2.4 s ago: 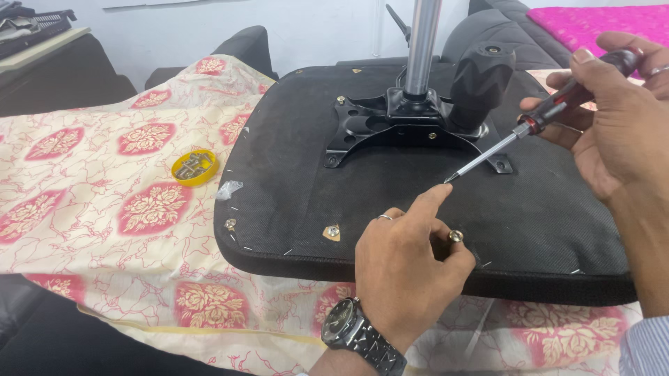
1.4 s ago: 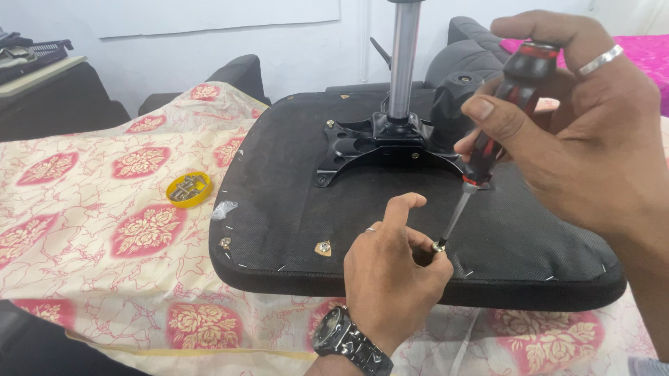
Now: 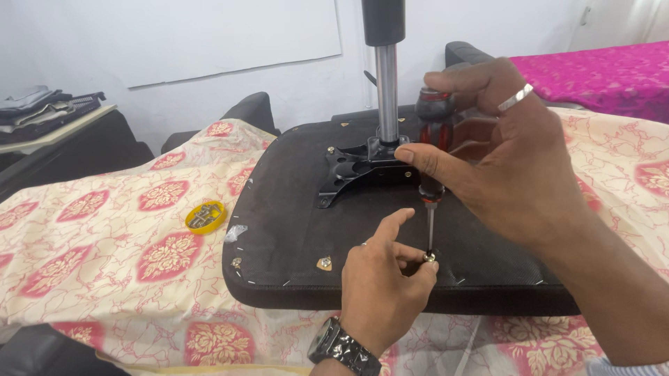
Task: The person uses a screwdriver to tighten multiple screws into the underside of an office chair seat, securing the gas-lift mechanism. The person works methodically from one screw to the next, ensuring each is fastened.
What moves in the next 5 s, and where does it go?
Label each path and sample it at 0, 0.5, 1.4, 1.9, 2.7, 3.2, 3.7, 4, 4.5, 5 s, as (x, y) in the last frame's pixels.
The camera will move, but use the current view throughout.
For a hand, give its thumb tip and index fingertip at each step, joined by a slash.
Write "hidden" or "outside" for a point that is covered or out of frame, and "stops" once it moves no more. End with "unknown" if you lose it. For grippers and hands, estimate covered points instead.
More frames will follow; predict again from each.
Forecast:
red and black screwdriver: (432, 173) (427, 178) (437, 180) (433, 178) (438, 182) (431, 185) (429, 186) stops
left hand: (429, 264)/(408, 213) (426, 270)/(409, 217) (423, 269)/(409, 220) (423, 269)/(409, 219) (423, 271)/(409, 220) stops
right hand: (409, 155)/(439, 87) (405, 161)/(437, 97) (415, 158)/(463, 88) (405, 159)/(456, 87) (419, 153)/(456, 90) (413, 152)/(446, 102) (422, 149)/(452, 93) (415, 150)/(451, 101) (413, 157)/(451, 102) (415, 149)/(445, 97)

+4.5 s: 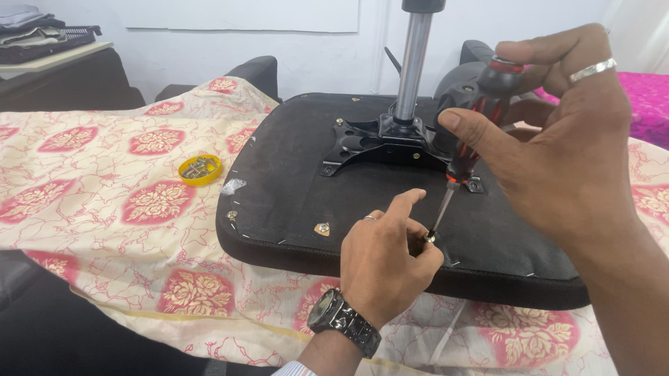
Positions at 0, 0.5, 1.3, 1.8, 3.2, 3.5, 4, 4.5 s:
red and black screwdriver: (468, 150) (464, 148) (463, 151) (461, 155) (452, 145) (425, 141) (430, 143) (431, 153)
silver screw: (431, 239) (429, 237) (428, 242) (429, 245) (420, 239) (407, 240) stops
left hand: (428, 247)/(420, 194) (428, 246)/(421, 196) (426, 252)/(423, 202) (426, 252)/(424, 203) (420, 244)/(422, 203) (406, 245)/(410, 220) (403, 243)/(397, 244) (409, 247)/(407, 225)
right hand: (456, 117)/(514, 57) (462, 106)/(510, 50) (468, 104)/(513, 57) (447, 134)/(499, 73) (441, 113)/(472, 63) (426, 107)/(444, 64) (427, 110)/(436, 81) (414, 130)/(442, 89)

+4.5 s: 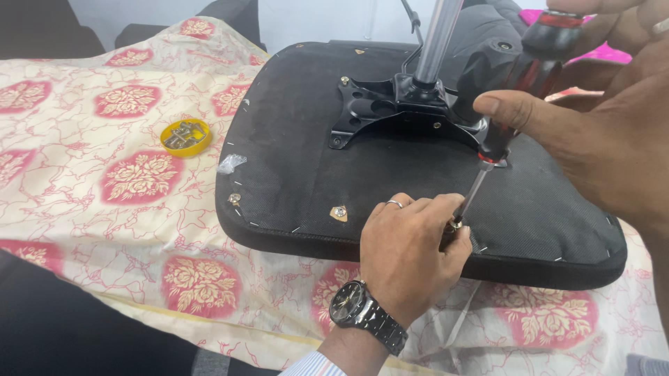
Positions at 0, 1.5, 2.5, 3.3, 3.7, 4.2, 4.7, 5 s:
red and black screwdriver: (505, 125) (554, 131) (550, 140) (547, 118) (572, 119) (569, 119) (559, 119) (557, 123)
silver screw: (456, 225) (470, 230) (467, 232) (476, 223) (481, 221) stops
left hand: (464, 229)/(460, 205) (466, 235)/(462, 184) (467, 238)/(460, 182) (472, 228)/(471, 179) (476, 228)/(479, 184) (474, 226)/(476, 182) (492, 224)/(482, 203) (490, 226)/(478, 205)
right hand: (488, 96)/(528, 44) (566, 92)/(572, 70) (561, 96)/(567, 79) (563, 97)/(591, 35) (574, 73)/outside (585, 71)/(659, 7) (544, 85)/outside (530, 90)/(595, 6)

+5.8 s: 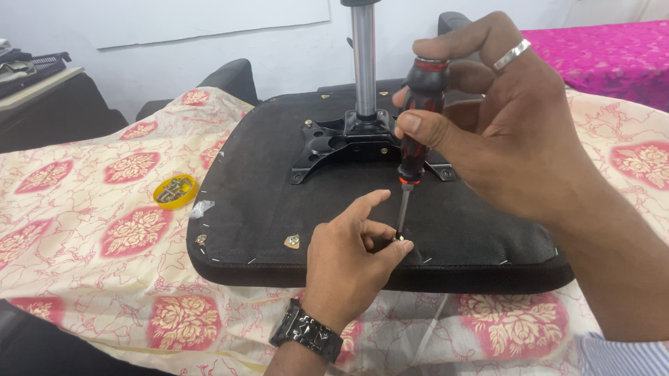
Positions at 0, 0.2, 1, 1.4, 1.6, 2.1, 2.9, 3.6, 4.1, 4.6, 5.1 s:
red and black screwdriver: (415, 149) (419, 153) (405, 147) (403, 150) (400, 149) (403, 157) (400, 152) (401, 153) (397, 158) (400, 158) (400, 153)
right hand: (410, 117)/(432, 60) (395, 130)/(433, 58) (387, 119)/(416, 51) (376, 139)/(409, 58) (396, 131)/(420, 64) (377, 129)/(423, 63) (383, 130)/(413, 70) (399, 122)/(424, 70) (382, 119)/(411, 75) (379, 127)/(416, 66) (395, 117)/(418, 59)

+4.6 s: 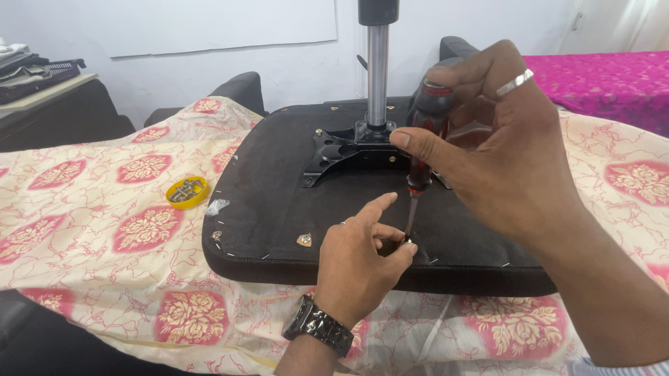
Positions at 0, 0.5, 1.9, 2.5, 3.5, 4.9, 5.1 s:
red and black screwdriver: (421, 164) (422, 160) (428, 152) (427, 156) (414, 161) (431, 167) (435, 161)
right hand: (403, 135)/(439, 80) (418, 126)/(441, 74) (425, 139)/(451, 81) (403, 136)/(438, 76) (402, 137)/(423, 84) (404, 134)/(455, 83) (441, 134)/(468, 81)

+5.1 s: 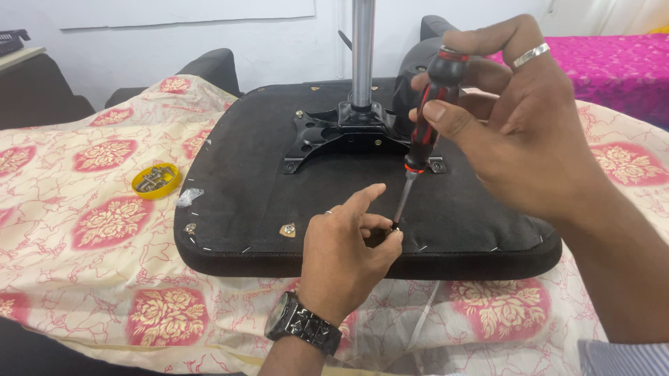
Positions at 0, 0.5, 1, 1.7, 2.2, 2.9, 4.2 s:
red and black screwdriver: (423, 140) (423, 147) (412, 143) (407, 141) (400, 142) (409, 144) (406, 143)
right hand: (431, 109)/(462, 49) (400, 118)/(457, 52) (409, 111)/(437, 56) (401, 105)/(429, 51) (398, 109)/(414, 58) (395, 103)/(428, 51) (396, 113)/(424, 56)

